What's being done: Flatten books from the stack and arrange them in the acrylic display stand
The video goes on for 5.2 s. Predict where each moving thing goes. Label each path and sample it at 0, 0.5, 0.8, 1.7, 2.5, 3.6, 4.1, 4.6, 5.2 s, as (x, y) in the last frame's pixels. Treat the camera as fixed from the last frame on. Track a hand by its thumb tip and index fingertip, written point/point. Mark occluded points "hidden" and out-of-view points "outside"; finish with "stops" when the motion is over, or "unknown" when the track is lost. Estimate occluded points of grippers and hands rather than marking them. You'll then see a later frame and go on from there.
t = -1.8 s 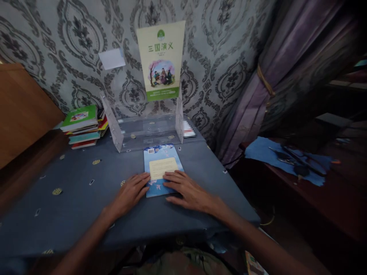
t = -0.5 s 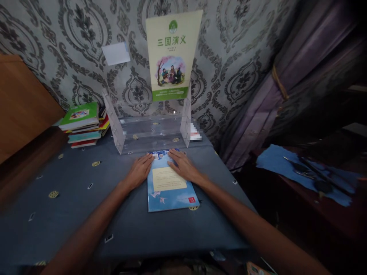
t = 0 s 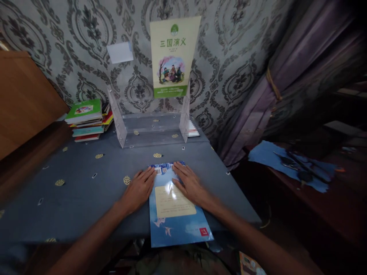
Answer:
blue fairy tale book: (175, 202) (181, 238) (180, 239) (168, 155) (170, 167) stops
left hand: (152, 182)/(158, 173) (146, 220)/(158, 202) (144, 236)/(155, 211) (149, 167)/(151, 166) (155, 167)/(155, 161) (153, 151)/(156, 147) (154, 152)/(156, 148) (153, 152)/(155, 148) (166, 149)/(165, 148)
right hand: (173, 180)/(169, 167) (192, 221)/(180, 201) (211, 240)/(195, 222) (187, 163)/(181, 160) (182, 162)/(183, 164) (156, 155)/(152, 147) (165, 153)/(164, 146) (175, 150)/(171, 145) (181, 139)/(176, 139)

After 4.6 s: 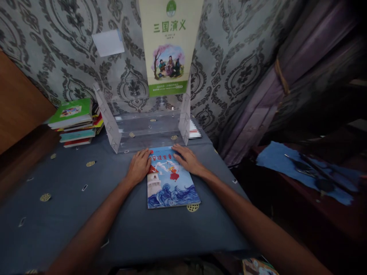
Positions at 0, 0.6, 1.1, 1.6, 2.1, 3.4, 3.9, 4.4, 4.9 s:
left hand: (150, 158)/(152, 152) (164, 154)/(163, 153) (175, 157)/(175, 149) (179, 161)/(180, 154) (180, 165)/(184, 161) (188, 182)/(191, 173) (191, 198)/(194, 188) (186, 199)/(196, 198) (186, 208)/(195, 203)
right hand: (174, 155)/(170, 148) (181, 143)/(175, 142) (180, 143)/(174, 142) (179, 144)/(173, 144) (180, 145)/(173, 146) (178, 146)/(173, 147) (177, 149)/(172, 148) (176, 159)/(170, 155) (185, 179)/(177, 171)

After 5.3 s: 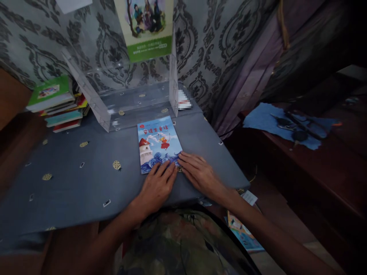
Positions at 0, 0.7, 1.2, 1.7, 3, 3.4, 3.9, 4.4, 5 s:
left hand: (171, 179)/(177, 169) (146, 187)/(155, 175) (145, 187)/(152, 177) (147, 184)/(154, 175) (142, 131)/(143, 126) (141, 132)/(144, 127) (141, 132)/(144, 127) (140, 132)/(144, 127) (140, 129)/(138, 124)
right hand: (183, 169)/(172, 162) (187, 174)/(175, 165) (167, 179)/(156, 170) (175, 180)/(165, 172) (165, 130)/(160, 127) (166, 130)/(162, 126) stops

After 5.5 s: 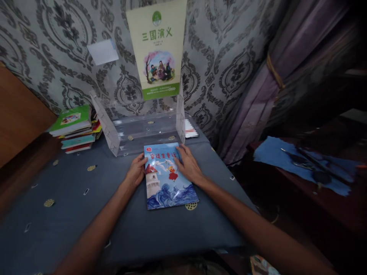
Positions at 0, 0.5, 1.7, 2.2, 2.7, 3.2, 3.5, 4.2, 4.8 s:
blue fairy tale book: (167, 175) (168, 176) (167, 184) (160, 162) (159, 159) (160, 153) (157, 154) stops
right hand: (175, 158)/(174, 147) (178, 154)/(176, 150) (178, 146)/(167, 155) (184, 138)/(171, 139) (173, 162)/(175, 154) (174, 162)/(172, 151) (173, 163)/(170, 153) (177, 163)/(175, 152) (177, 163)/(174, 153)

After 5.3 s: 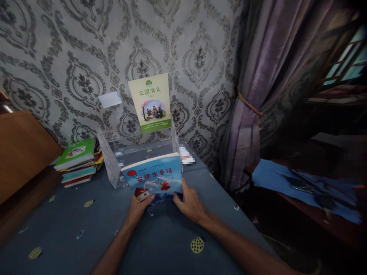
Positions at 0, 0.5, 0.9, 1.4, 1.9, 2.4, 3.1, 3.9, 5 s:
blue fairy tale book: (155, 182) (154, 182) (154, 182) (154, 182) (154, 181) (154, 181) (150, 176) (152, 169) (144, 89)
left hand: (154, 193)/(151, 188) (154, 194)/(150, 188) (154, 193)/(150, 188) (154, 194)/(150, 187) (151, 192)/(147, 188) (150, 195)/(147, 192) (146, 192)/(140, 188) (147, 184)/(142, 179) (136, 102)/(135, 101)
right hand: (175, 193)/(173, 182) (175, 193)/(173, 183) (175, 193)/(173, 183) (175, 192)/(173, 182) (176, 192)/(173, 184) (176, 190)/(172, 179) (175, 184)/(171, 175) (176, 173)/(173, 168) (166, 93)/(161, 84)

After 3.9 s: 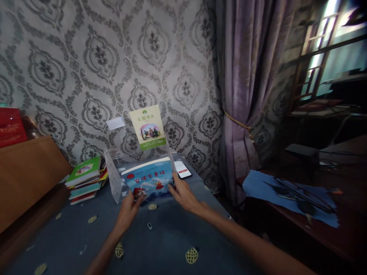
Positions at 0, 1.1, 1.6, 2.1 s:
blue fairy tale book: (149, 182) (142, 117) (146, 126) (148, 127)
left hand: (144, 195)/(141, 192) (135, 127)/(135, 125) (140, 128)/(138, 126) (143, 127)/(139, 124)
right hand: (170, 184)/(167, 180) (158, 119)/(154, 113) (159, 129)/(158, 125) (160, 128)/(157, 124)

